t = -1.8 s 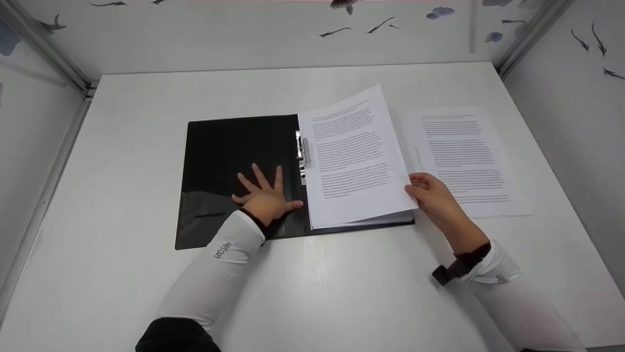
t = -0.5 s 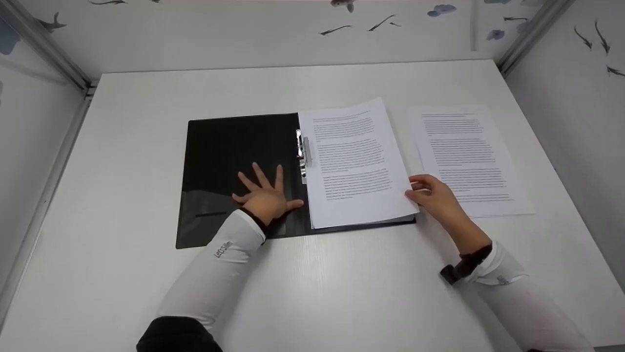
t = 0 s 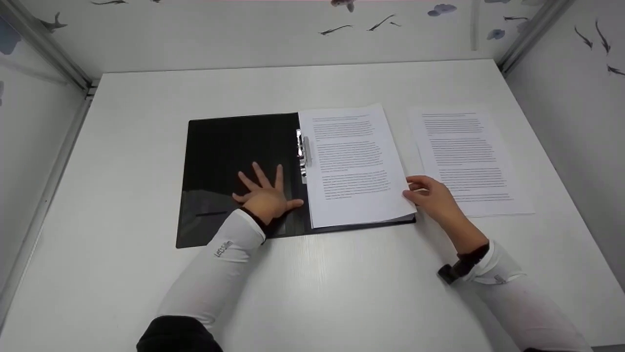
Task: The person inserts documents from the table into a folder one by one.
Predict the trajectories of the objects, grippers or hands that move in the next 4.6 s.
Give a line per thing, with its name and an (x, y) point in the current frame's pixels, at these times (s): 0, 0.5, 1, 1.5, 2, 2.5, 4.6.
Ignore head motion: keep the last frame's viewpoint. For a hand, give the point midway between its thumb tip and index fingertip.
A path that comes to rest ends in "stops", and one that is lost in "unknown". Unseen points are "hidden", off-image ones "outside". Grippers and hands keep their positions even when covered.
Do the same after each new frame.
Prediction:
printed paper sheet: (464, 157) (464, 157) (464, 157) (464, 157) (464, 157) (464, 157) (460, 140)
right hand: (408, 188) (407, 187) (413, 185) (453, 176) (497, 185) (511, 191) (523, 164)

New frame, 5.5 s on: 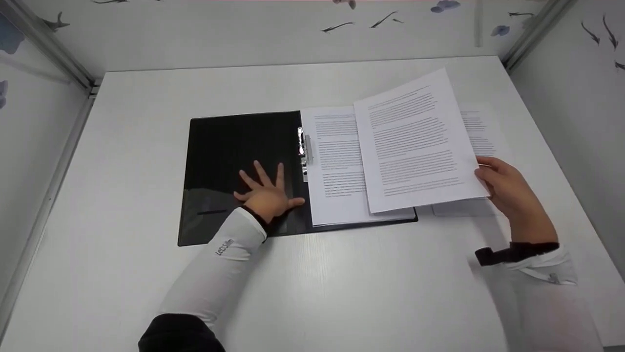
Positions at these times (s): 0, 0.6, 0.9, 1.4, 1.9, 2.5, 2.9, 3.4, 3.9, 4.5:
printed paper sheet: (417, 147) (376, 157) (363, 159) (356, 160) stops
printed paper sheet: (478, 147) (478, 147) (478, 147) (478, 147) (478, 147) (478, 147) (478, 147) (478, 147) (478, 147) (467, 156)
right hand: (474, 164) (432, 173) (417, 177) (411, 180) (409, 181) (409, 182) (416, 181) (456, 170) (507, 182) (518, 192)

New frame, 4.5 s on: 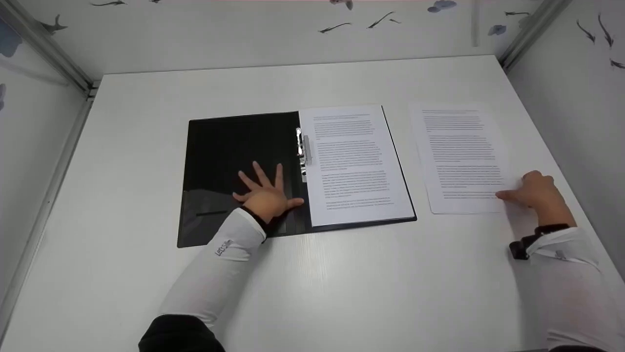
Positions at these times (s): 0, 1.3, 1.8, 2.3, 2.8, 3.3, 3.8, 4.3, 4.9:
printed paper sheet: (463, 155) (463, 156) (467, 154) (471, 152) (473, 134) (463, 111) (426, 120) (387, 138) (360, 151)
right hand: (515, 191) (519, 191) (530, 187) (539, 178) (539, 171) (519, 162) (487, 162) (446, 173) (417, 185)

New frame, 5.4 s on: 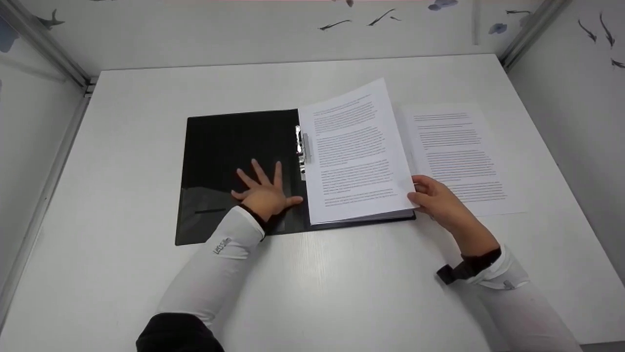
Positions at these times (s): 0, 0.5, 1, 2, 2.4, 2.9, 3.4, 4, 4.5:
right hand: (410, 187) (409, 188) (409, 188) (407, 191) (406, 192) (410, 189) (438, 180) (494, 176) (508, 181)

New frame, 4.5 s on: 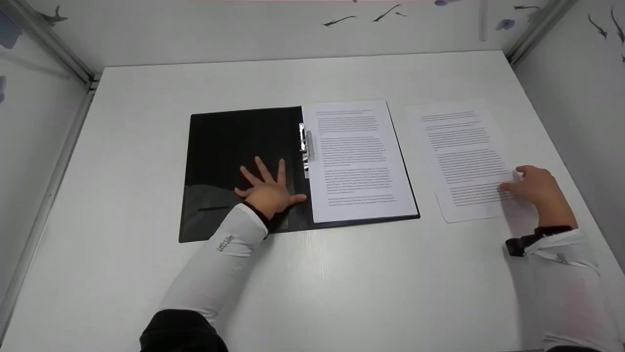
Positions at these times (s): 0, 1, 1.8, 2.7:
printed paper sheet: (466, 157) (467, 157) (460, 157) (455, 118)
right hand: (513, 180) (521, 190) (528, 179) (518, 153)

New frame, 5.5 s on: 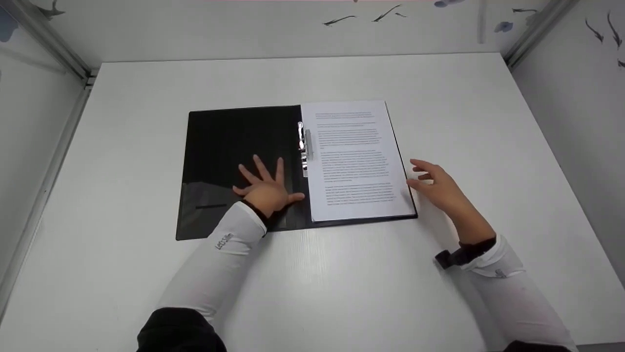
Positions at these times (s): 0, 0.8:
right hand: (412, 171) (358, 171)

